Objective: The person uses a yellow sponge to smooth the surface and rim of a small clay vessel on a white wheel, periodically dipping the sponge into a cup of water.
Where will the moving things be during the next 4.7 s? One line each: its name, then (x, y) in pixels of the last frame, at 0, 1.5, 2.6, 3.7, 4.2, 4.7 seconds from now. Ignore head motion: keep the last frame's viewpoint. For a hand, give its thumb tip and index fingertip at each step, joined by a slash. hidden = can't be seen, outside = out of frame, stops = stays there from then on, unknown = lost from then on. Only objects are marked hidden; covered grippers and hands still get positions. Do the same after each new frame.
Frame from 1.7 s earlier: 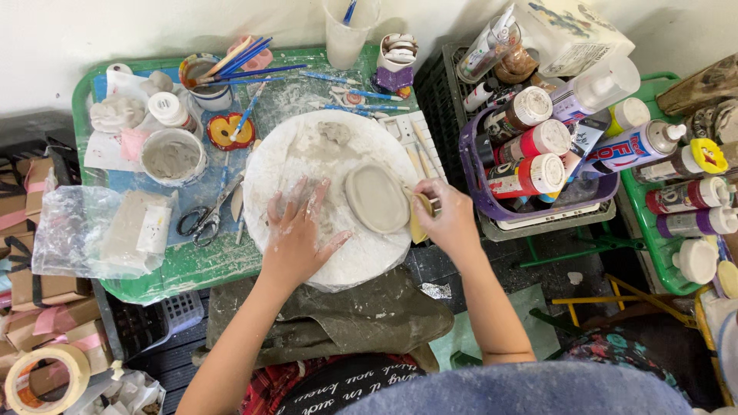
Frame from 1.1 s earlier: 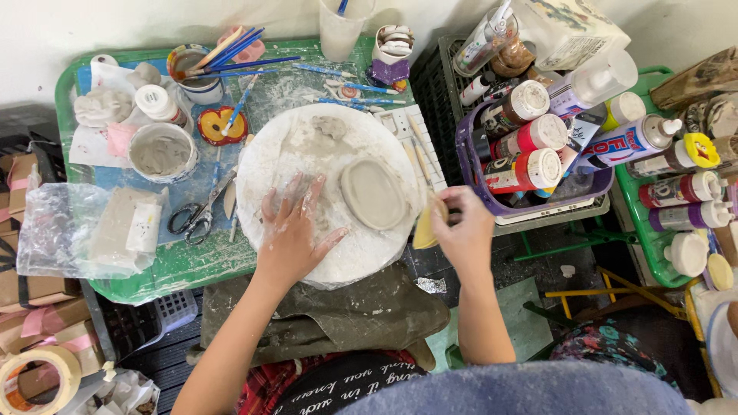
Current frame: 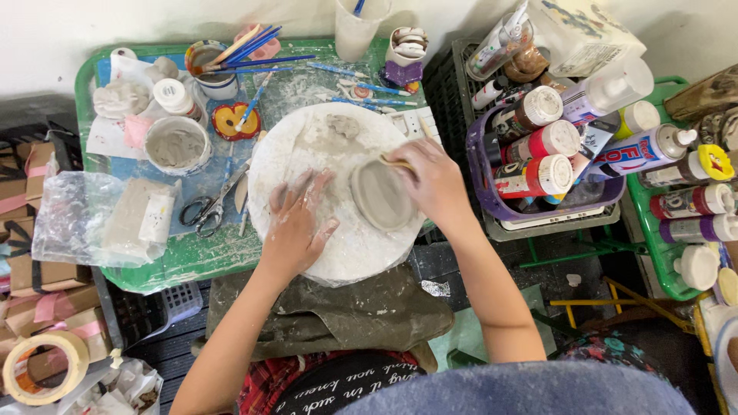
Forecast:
yellow sponge: (399, 165) (428, 196) hidden hidden (393, 176) (422, 162)
left hand: (336, 226)/(325, 174) (365, 245)/(345, 149) (366, 238)/(351, 148) stops
right hand: (398, 169)/(396, 156) (417, 184)/(417, 173) (415, 223)/(402, 222) (394, 189)/(377, 170) (394, 181)/(380, 158) (405, 157)/(399, 138)

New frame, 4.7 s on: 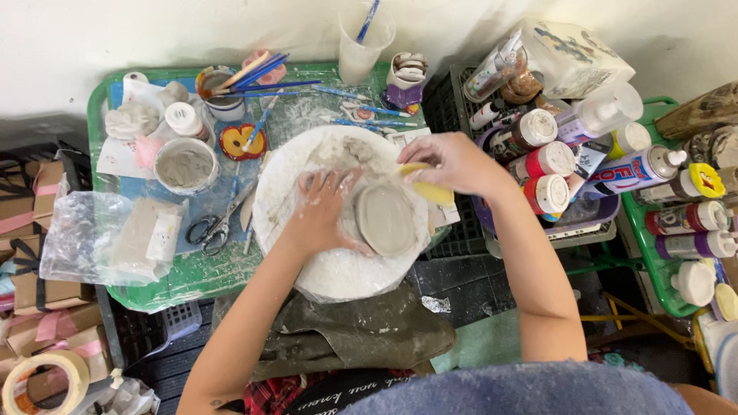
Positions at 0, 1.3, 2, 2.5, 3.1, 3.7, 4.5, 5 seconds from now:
yellow sponge: (427, 183) (394, 26) (390, 18) (386, 11) (379, 206) (378, 209) (387, 212) (374, 204)
right hand: (410, 179)/(404, 159) (396, 31)/(395, 16) (370, 12)/(366, 10) (380, 10)/outside (385, 210)/(378, 193) (386, 216)/(376, 205) (403, 217)/(387, 202) (378, 208)/(377, 195)

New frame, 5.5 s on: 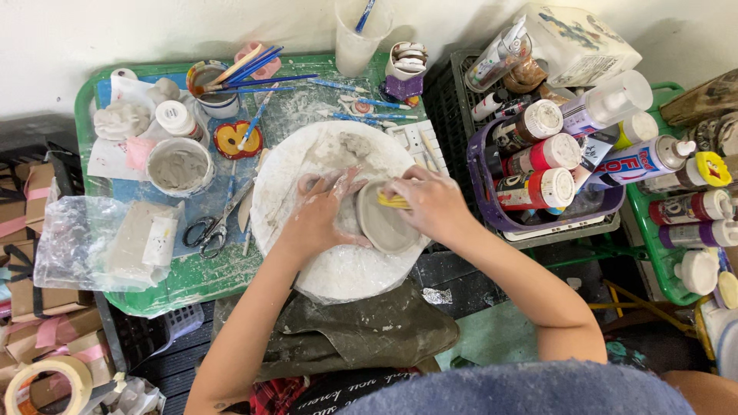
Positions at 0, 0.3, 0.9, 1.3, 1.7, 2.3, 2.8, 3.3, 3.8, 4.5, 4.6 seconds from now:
yellow sponge: (392, 201) (384, 225) (379, 198) (397, 220) (395, 199) (393, 212) (387, 216) (380, 225) (382, 208) (376, 216) (381, 234)
left hand: (369, 250)/(353, 167) (368, 249)/(354, 166) (360, 252)/(362, 164) (362, 251)/(362, 164) (364, 253)/(362, 167) (368, 257)/(364, 172) stops
right hand: (398, 211)/(392, 198) (387, 230)/(382, 219) (386, 203)/(376, 185) (396, 229)/(395, 216) (393, 198)/(397, 182) (409, 223)/(400, 207) (392, 229)/(383, 217) (383, 234)/(376, 224) (385, 215)/(378, 197) (381, 223)/(378, 209) (387, 241)/(381, 230)

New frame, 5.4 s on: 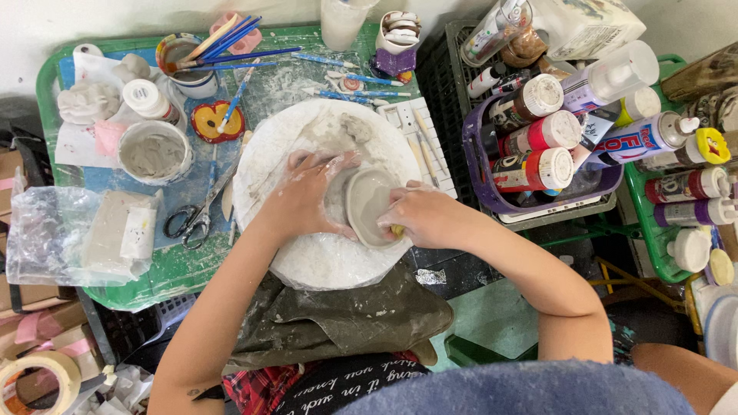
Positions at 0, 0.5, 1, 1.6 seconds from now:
yellow sponge: (397, 229) (412, 200) (429, 168) (417, 162)
left hand: (354, 245)/(354, 159) (354, 244)/(354, 160) (349, 256)/(354, 162) (357, 265)/(328, 195)
right hand: (403, 231)/(385, 234) (402, 228)/(384, 222) (420, 171)/(427, 149) (410, 162)/(415, 143)

